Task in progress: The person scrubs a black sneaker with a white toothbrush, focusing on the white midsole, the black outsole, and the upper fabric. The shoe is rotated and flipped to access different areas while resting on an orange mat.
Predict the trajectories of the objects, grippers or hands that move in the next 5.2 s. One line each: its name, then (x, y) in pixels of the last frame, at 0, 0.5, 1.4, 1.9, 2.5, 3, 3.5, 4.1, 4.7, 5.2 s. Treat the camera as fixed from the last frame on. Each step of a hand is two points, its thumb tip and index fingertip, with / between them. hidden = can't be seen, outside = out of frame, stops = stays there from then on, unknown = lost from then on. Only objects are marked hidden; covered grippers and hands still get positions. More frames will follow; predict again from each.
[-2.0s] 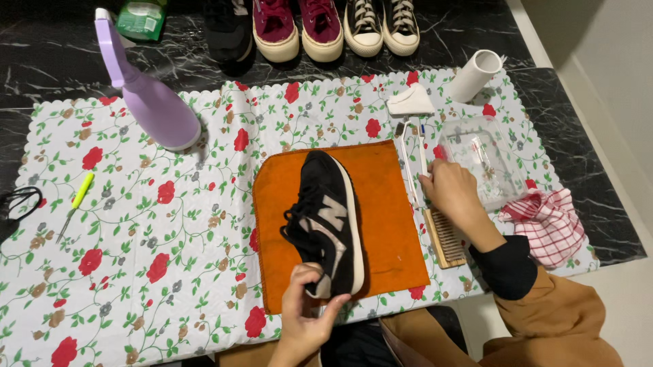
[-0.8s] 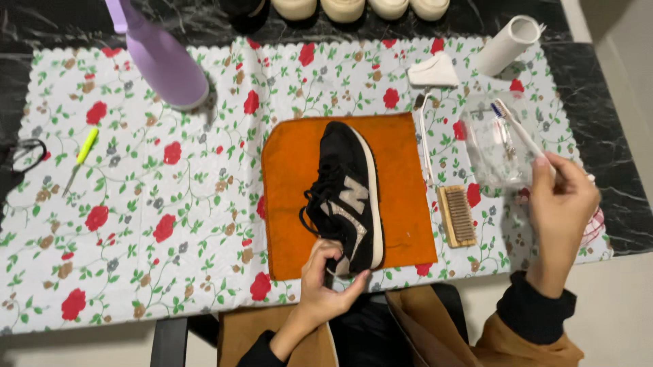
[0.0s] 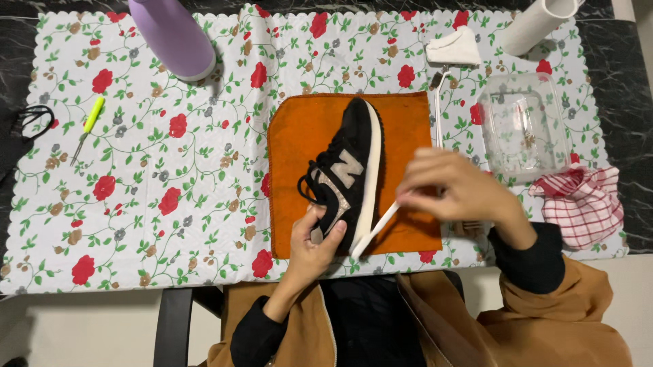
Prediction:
white toothbrush: (383, 221) (386, 183) (389, 179) (385, 192) (389, 179) (389, 211) (392, 176) (389, 191) (390, 207) (400, 205)
right hand: (399, 202)/(400, 205) (404, 163)/(407, 163) (406, 158)/(409, 160) (406, 172)/(408, 173) (407, 159)/(412, 161) (406, 199)/(409, 202) (407, 166)/(410, 164) (406, 183)/(411, 179) (409, 201)/(411, 196) (413, 198)/(410, 193)

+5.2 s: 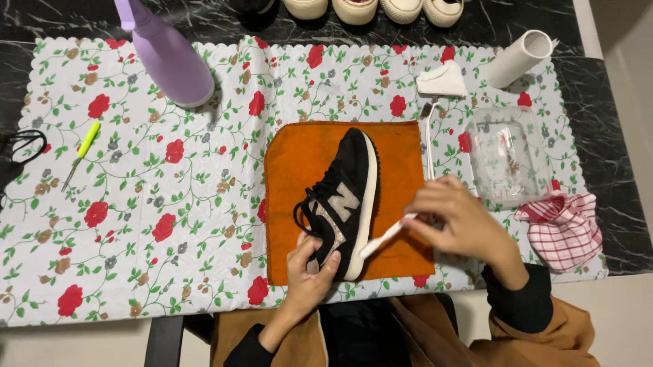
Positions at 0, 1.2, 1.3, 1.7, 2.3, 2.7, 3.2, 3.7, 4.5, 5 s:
white toothbrush: (393, 231) (391, 182) (394, 177) (392, 187) (388, 189) (400, 154) (400, 153) (400, 169) (400, 141) (397, 133)
right hand: (405, 225)/(402, 219) (405, 174)/(405, 177) (408, 169)/(407, 170) (408, 177)/(406, 179) (404, 173)/(404, 172) (413, 151)/(413, 146) (414, 149)/(414, 146) (414, 160)/(411, 160) (417, 136)/(412, 135) (408, 128)/(408, 131)

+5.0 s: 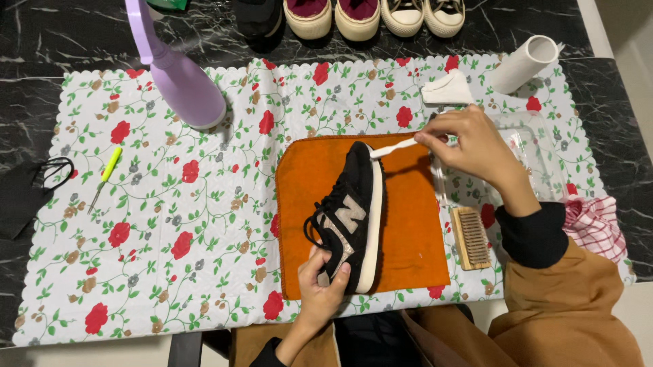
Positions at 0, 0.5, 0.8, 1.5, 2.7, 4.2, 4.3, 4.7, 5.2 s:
black sneaker with white midsole: (352, 217) (353, 217) (351, 216) (352, 216) (357, 205) (348, 201) (344, 202) (341, 204) (389, 215)
white toothbrush: (406, 144) (404, 142) (397, 134) (453, 124) (418, 247) (416, 233) (403, 238) (395, 235) (436, 206)
left hand: (345, 262)/(334, 271) (347, 263)/(335, 273) (345, 262)/(333, 274) (344, 262)/(334, 271) (356, 229)/(350, 250) (314, 226)/(333, 195) (310, 230)/(332, 202) (307, 229)/(330, 205) (413, 265)/(392, 274)
right hand: (416, 139)/(417, 141) (414, 136)/(413, 142) (408, 129)/(409, 133) (475, 129)/(466, 133) (433, 245)/(443, 241) (437, 228)/(436, 227) (420, 234)/(423, 231) (406, 229)/(408, 232) (444, 235)/(397, 228)

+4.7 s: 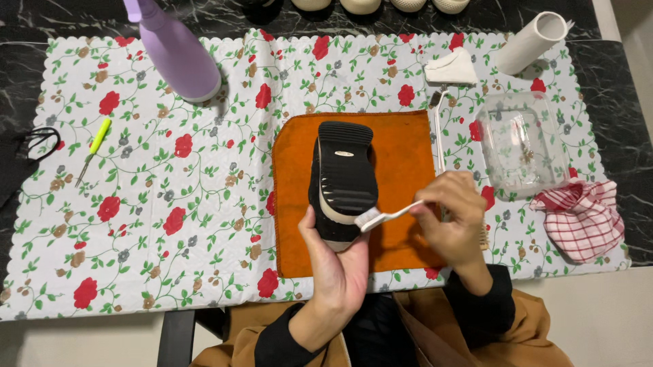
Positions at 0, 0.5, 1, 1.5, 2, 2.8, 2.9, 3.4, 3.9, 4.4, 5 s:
black sneaker with white midsole: (343, 181) (392, 194) (391, 179) (379, 192) (348, 189) (348, 187) (349, 190) (361, 190) (366, 189) (359, 192) (360, 190)
white toothbrush: (398, 213) (439, 186) (455, 183) (437, 178) (535, 139) (367, 225) (369, 184) (366, 229) (372, 186) (358, 229) (366, 203)
left hand: (308, 207)/(332, 183) (416, 243)/(394, 252) (388, 258)/(389, 206) (409, 252)/(347, 199) (370, 237)/(343, 213) (370, 238)/(361, 222) (367, 239)/(353, 215) (374, 242)/(361, 216) (373, 240)/(355, 212) (372, 241)/(359, 214) (369, 241)/(353, 214)
right hand: (410, 206)/(412, 210) (447, 214)/(398, 209) (400, 215)/(429, 205) (391, 221)/(409, 205) (544, 148)/(543, 146) (382, 208)/(378, 199) (386, 170)/(382, 162) (372, 215)/(374, 208) (383, 174)/(382, 164) (365, 216)/(365, 206) (374, 196)/(374, 187)

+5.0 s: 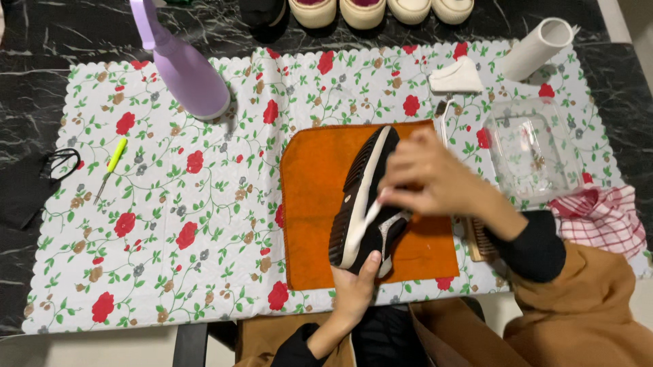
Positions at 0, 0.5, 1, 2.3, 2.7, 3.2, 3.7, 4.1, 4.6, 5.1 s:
white toothbrush: (371, 214) (367, 239) (379, 219) (492, 117) (547, 120) (528, 130) (513, 118) (389, 202) (395, 175) (384, 218)
left hand: (375, 252)/(360, 225) (375, 250)/(365, 224) (376, 253)/(363, 226) (370, 255)/(353, 233) (369, 253)/(349, 229) (371, 252)/(356, 228) (372, 252)/(354, 224) (384, 257)/(373, 231) (384, 259)/(368, 235) (382, 259)/(372, 237)
right hand: (379, 207)/(380, 198) (377, 227)/(382, 217) (389, 211)/(394, 199) (518, 121)/(514, 117) (568, 124)/(566, 132) (547, 128)/(550, 137) (541, 119)/(538, 121) (393, 198)/(395, 185) (400, 168)/(405, 159) (387, 215)/(392, 200)

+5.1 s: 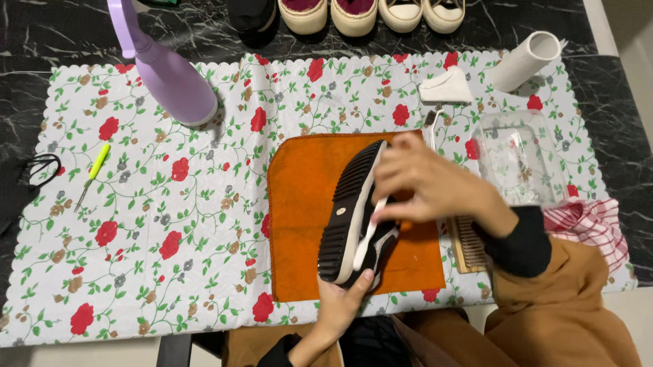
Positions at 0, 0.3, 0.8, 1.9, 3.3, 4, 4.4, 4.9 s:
white toothbrush: (371, 229) (376, 202) (381, 175) (369, 187) (379, 186) (376, 196) (384, 165) (384, 160)
left hand: (370, 269)/(360, 245) (368, 268)/(352, 240) (368, 268)/(358, 242) (365, 268)/(351, 240) (365, 267)/(353, 241) (365, 268)/(351, 240) (366, 268)/(354, 241) (362, 266)/(347, 239)
right hand: (374, 227)/(379, 211) (382, 198)/(386, 184) (387, 172)/(392, 161) (376, 183)/(379, 172) (386, 182)/(390, 170) (381, 192)/(388, 182) (391, 162)/(398, 151) (393, 153)/(399, 146)

